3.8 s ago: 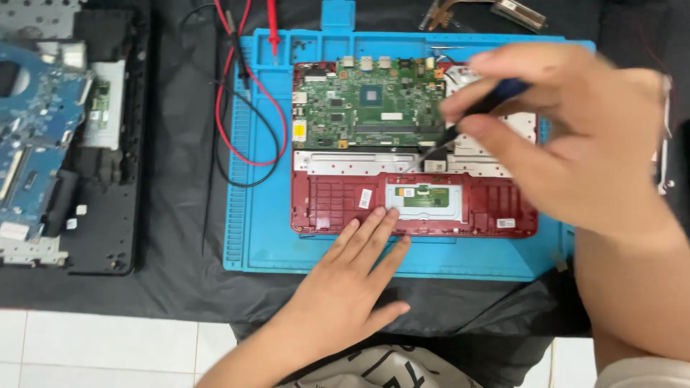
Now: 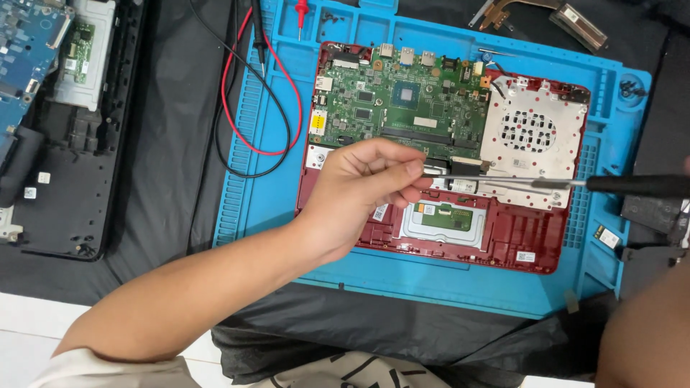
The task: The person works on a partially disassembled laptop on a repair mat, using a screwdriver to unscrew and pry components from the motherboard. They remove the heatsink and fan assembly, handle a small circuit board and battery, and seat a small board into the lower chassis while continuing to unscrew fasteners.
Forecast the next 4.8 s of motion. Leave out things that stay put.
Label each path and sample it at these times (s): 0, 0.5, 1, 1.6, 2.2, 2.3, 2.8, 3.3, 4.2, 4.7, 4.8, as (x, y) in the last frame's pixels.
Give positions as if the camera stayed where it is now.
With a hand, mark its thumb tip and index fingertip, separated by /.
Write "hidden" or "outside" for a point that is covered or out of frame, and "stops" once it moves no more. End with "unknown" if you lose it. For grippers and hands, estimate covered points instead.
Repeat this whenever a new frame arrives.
black-handled screwdriver: hidden hidden hidden (530, 167) (522, 168) (515, 164) (502, 201) (496, 183) (499, 197) stops
left hand: (412, 169)/(421, 161) (424, 177)/(433, 172) (419, 165)/(426, 151) (417, 185)/(432, 175) (414, 196)/(429, 184) (409, 190)/(428, 181) (418, 201)/(431, 190) (424, 199)/(432, 190) (398, 160)/(410, 154) (399, 179)/(414, 174) (401, 179)/(414, 174)

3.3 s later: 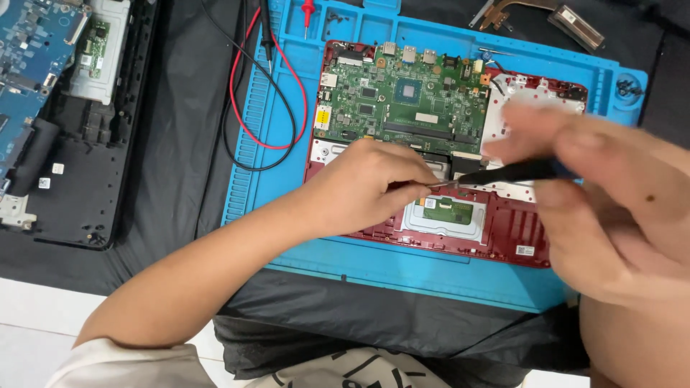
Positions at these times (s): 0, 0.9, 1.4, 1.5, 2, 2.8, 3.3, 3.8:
black-handled screwdriver: (496, 175) (499, 189) (499, 190) (503, 191) (501, 180) (486, 188) stops
left hand: (425, 195)/(432, 185) (399, 156)/(411, 151) (400, 175)/(414, 170) (402, 175)/(415, 170) (404, 180)/(420, 173) (405, 181)/(422, 179) stops
right hand: (546, 194)/(575, 135) (531, 203)/(574, 147) (544, 212)/(578, 154) (533, 209)/(583, 150) (548, 207)/(589, 138) (528, 204)/(562, 159) (501, 203)/(546, 173) (508, 198)/(548, 150)

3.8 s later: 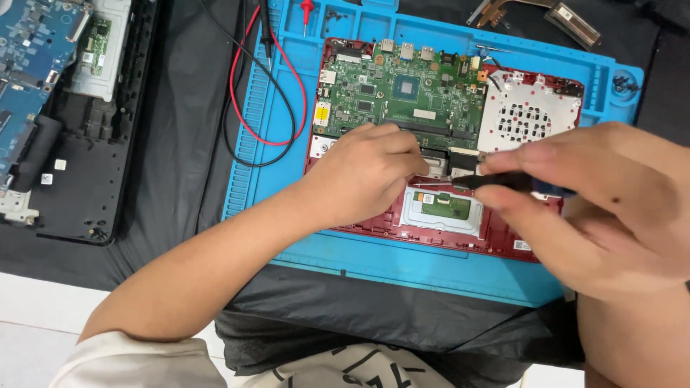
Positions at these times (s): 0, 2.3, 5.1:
black-handled screwdriver: (485, 181) (526, 1) hidden
left hand: (402, 176)/(421, 174) (418, 192)/(411, 185) (420, 173)/(414, 164)
right hand: (505, 189)/(544, 139) (617, 27)/outside unknown

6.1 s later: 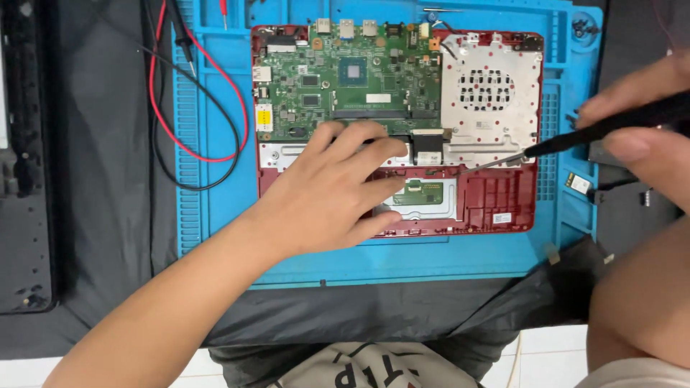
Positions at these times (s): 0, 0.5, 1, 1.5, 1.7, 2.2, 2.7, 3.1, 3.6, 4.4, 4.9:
black-handled screwdriver: (571, 140) (567, 129) (559, 145) (555, 139) (555, 146) (562, 150) (559, 142) (554, 142) (553, 148) (549, 149) (540, 155)
right hand: (605, 125)/(596, 120) (611, 122)/(650, 27) (602, 146)/(632, 56) (612, 131)/(647, 48) (609, 146)/(634, 86) (595, 151)/(644, 41) (609, 134)/(636, 51) (610, 139)/(640, 68) (603, 141)/(621, 71) (594, 145)/(613, 84) (574, 156)/(588, 98)

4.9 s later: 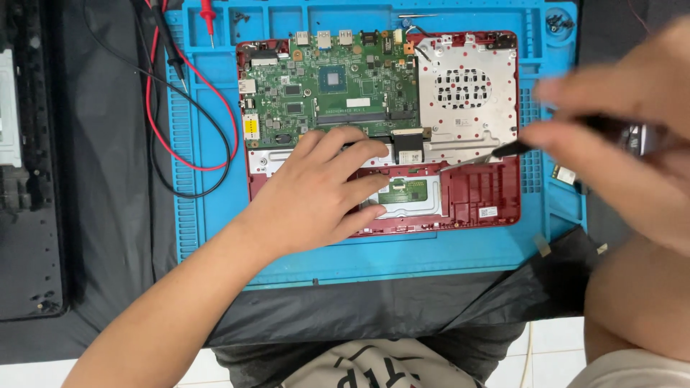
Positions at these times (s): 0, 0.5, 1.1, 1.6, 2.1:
black-handled screwdriver: (517, 147) (528, 148) (515, 164) (540, 152) (526, 134)
left hand: (376, 215)/(378, 183) (377, 214)/(379, 182) (378, 213)/(379, 182) (352, 177)/(362, 170) (279, 106)/(281, 85)
right hand: (551, 146)/(556, 88) (560, 145)/(577, 103) (527, 168)/(527, 145) (559, 154)/(556, 123) (557, 122)/(544, 74)

